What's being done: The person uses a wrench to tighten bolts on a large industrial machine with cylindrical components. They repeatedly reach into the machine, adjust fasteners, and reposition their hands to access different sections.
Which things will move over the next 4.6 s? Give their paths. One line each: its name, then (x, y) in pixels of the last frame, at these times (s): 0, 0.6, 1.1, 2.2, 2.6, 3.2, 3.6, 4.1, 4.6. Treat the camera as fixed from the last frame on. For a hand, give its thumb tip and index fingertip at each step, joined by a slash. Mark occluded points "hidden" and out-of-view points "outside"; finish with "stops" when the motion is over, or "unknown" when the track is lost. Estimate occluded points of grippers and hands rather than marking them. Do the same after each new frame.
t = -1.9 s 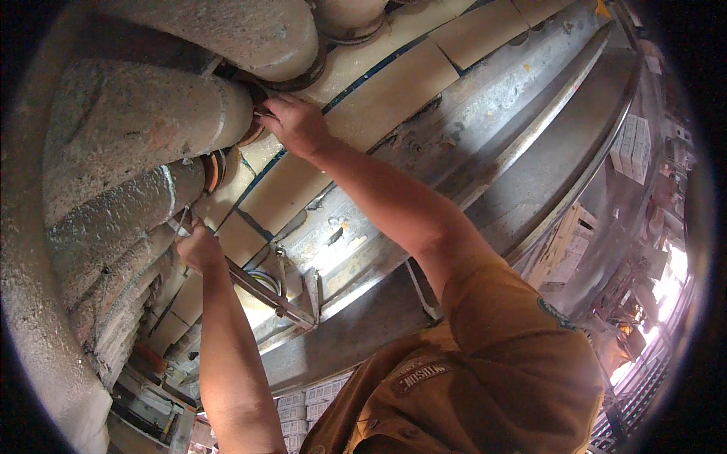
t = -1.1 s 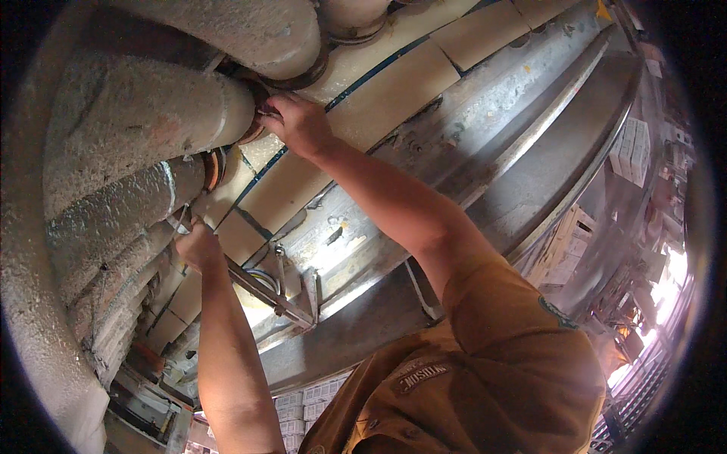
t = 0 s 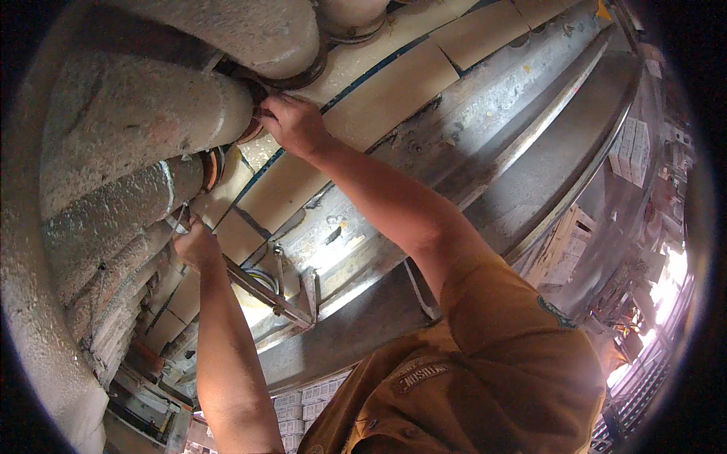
small silver wrench: (262, 112) (263, 114) (264, 114) (262, 111) (300, 135) (324, 198) (529, 154) (551, 191) (539, 183)
left hand: (193, 215)/(194, 226) (193, 216)/(194, 226) (194, 217)/(195, 227) (195, 216)/(197, 228) (194, 214)/(192, 224) (196, 208)/(192, 217) (197, 200)/(194, 207) (188, 199)/(174, 206) (238, 122)/(254, 116)
right hand: (265, 118)/(267, 107) (266, 120)/(268, 107) (267, 117)/(269, 104) (265, 113)/(267, 100) (300, 145)/(302, 136) (336, 199)/(329, 186) (524, 158)/(525, 144) (549, 193)/(551, 177) (541, 189)/(543, 175)

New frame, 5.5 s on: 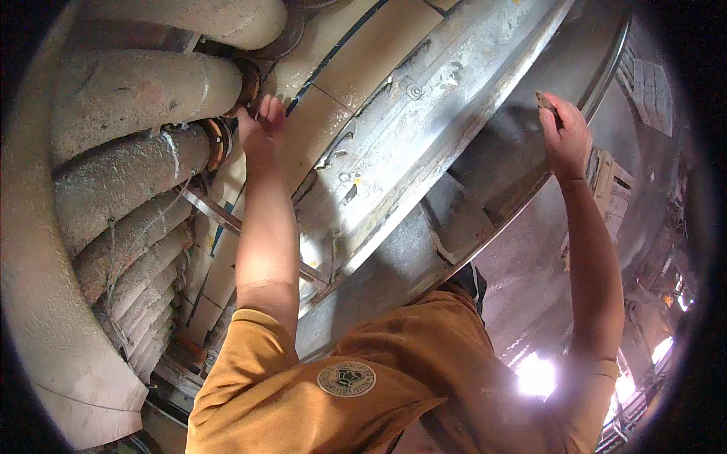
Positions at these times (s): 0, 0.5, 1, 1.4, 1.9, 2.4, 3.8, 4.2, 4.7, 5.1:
small silver wrench: (545, 103) (545, 103) (542, 99) (541, 101) (542, 102) (542, 103) (542, 105) (538, 101) (538, 107) (325, 91)
left hand: (236, 104)/(257, 97) (240, 105)/(249, 98) (325, 151)/(326, 150) (339, 147)/(337, 148) (272, 126)/(281, 127) (225, 94)/(234, 84) (228, 96)/(240, 86) (224, 93)/(237, 80) (230, 101)/(239, 94) (233, 100)/(242, 96)
right hand: (547, 107)/(546, 94) (546, 108)/(546, 97) (544, 107)/(545, 95) (544, 107)/(545, 96) (545, 107)/(545, 96) (543, 110)/(544, 100) (545, 111)/(547, 102) (542, 109)/(544, 101) (538, 113)/(539, 97) (330, 101)/(336, 105)

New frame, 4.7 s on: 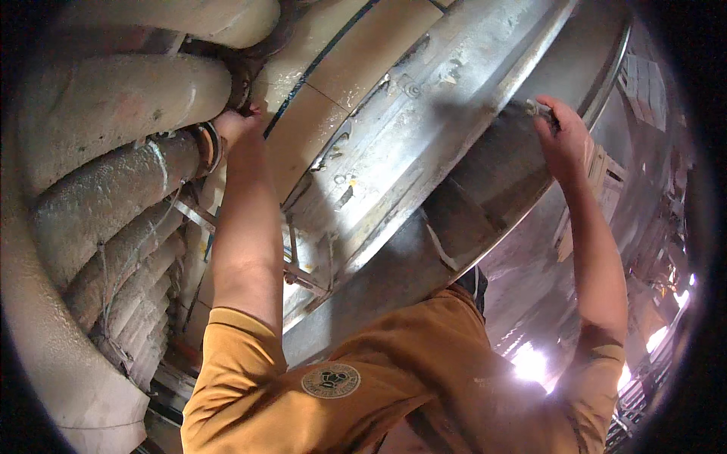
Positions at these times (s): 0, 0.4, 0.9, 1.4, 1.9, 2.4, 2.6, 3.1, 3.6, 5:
small silver wrench: (540, 109) (319, 92) (247, 100) (249, 90) (244, 95) (244, 96) (249, 94) (247, 96) (248, 96) (252, 105)
left hand: (216, 103)/(225, 95) (219, 101)/(229, 96) (214, 104)/(224, 93) (216, 101)/(225, 89) (211, 107)/(219, 94) (209, 109)/(218, 96) (210, 112)/(221, 101) (230, 102)/(224, 96) (206, 107)/(211, 100) (221, 148)/(217, 135)
right hand: (540, 115)/(541, 98) (325, 102)/(330, 107) (247, 110)/(249, 112) (251, 100)/(252, 104) (248, 114)/(248, 107) (255, 114)/(252, 109) (256, 113)/(258, 106) (266, 118)/(263, 113) (255, 125)/(253, 118) (266, 121)/(273, 119)

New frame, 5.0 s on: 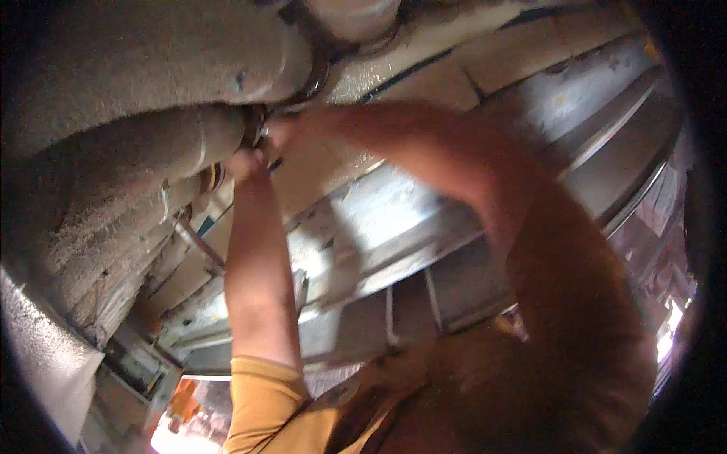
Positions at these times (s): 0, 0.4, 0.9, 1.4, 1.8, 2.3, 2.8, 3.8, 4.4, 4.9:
small silver wrench: (265, 133) (264, 125) (256, 130) (250, 139) (255, 133) (262, 123) (263, 126) (262, 129) (263, 120) (269, 118)
left hand: (226, 154)/(226, 138) (222, 108)/(232, 95) (243, 126)/(257, 119) (233, 135)/(240, 140) (248, 126)/(249, 117) (252, 135)/(247, 114) (230, 112)/(241, 102) (210, 120)/(222, 108) (215, 119)/(225, 106) (219, 122)/(224, 102)
right hand: (274, 156)/(282, 152) (270, 141)/(274, 137) (253, 136)/(254, 140) (248, 131)/(241, 145) (257, 132)/(265, 134) (260, 135)/(258, 139) (255, 148)/(258, 136) (258, 146)/(261, 147) (273, 138)/(285, 141) (269, 140)/(276, 142)

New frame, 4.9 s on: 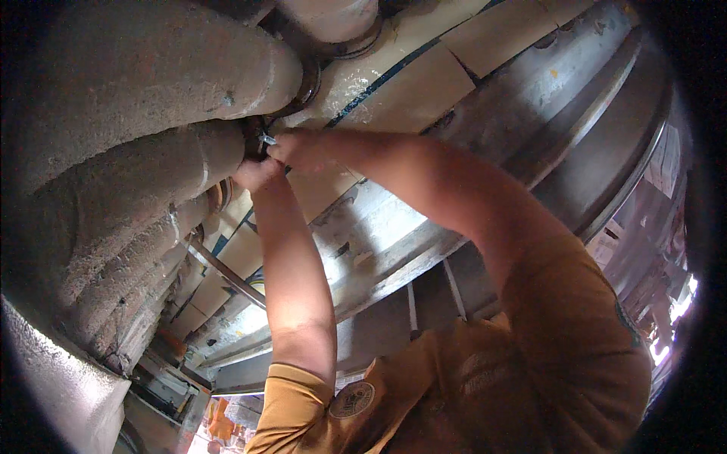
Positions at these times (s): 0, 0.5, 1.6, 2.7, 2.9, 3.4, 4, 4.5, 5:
small silver wrench: (269, 140) (261, 155) (267, 153) (265, 154) (268, 154) (249, 172) (312, 148) (264, 163) (260, 162)
left hand: (222, 149)/(224, 129) (213, 156)/(223, 141) (217, 154)/(224, 141) (229, 158)/(236, 139) (235, 152)/(241, 136) (230, 154)/(246, 141) (212, 153)/(217, 136) (223, 151)/(223, 137) (237, 149)/(232, 136)
right hand: (272, 161)/(279, 162) (264, 171)/(264, 168) (258, 166)/(270, 167) (271, 170)/(269, 165) (269, 169)/(266, 163) (265, 185)/(263, 182) (324, 155)/(327, 154) (271, 172)/(276, 177) (261, 175)/(270, 176)

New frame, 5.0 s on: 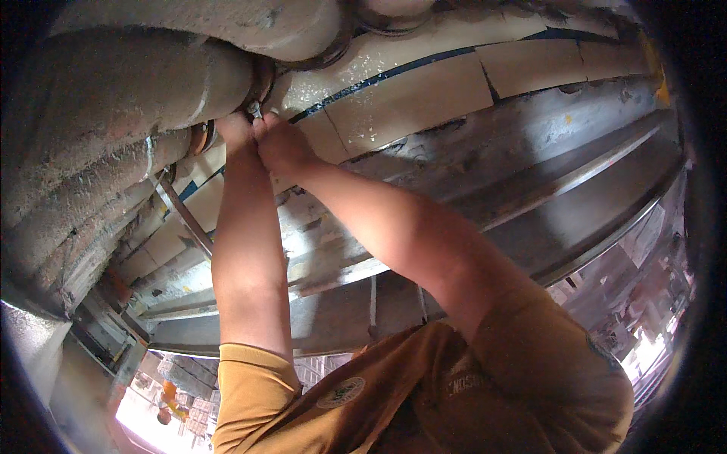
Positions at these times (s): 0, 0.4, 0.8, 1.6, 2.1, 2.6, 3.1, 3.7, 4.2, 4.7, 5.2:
small silver wrench: (257, 112) (259, 109) (252, 116) (255, 116) (257, 108) (260, 112) (280, 116) (262, 110) (261, 107) (262, 113) (265, 105)
left hand: (236, 94)/(234, 80) (216, 87)/(228, 71) (201, 94)/(215, 81) (203, 91)/(216, 79) (206, 90)/(222, 77) (210, 82)/(224, 68) (230, 77)/(240, 65) (253, 109)/(249, 88) (235, 78)/(234, 69) (222, 90)/(221, 82) (220, 93)/(218, 86)
right hand: (255, 125)/(262, 130) (258, 130)/(259, 131) (252, 147)/(253, 141) (280, 152)/(263, 141) (281, 141)/(281, 130) (269, 147)/(274, 136) (275, 116)/(279, 131) (254, 116)/(255, 124) (244, 117)/(263, 117) (243, 125)/(254, 122) (244, 124)/(268, 125)

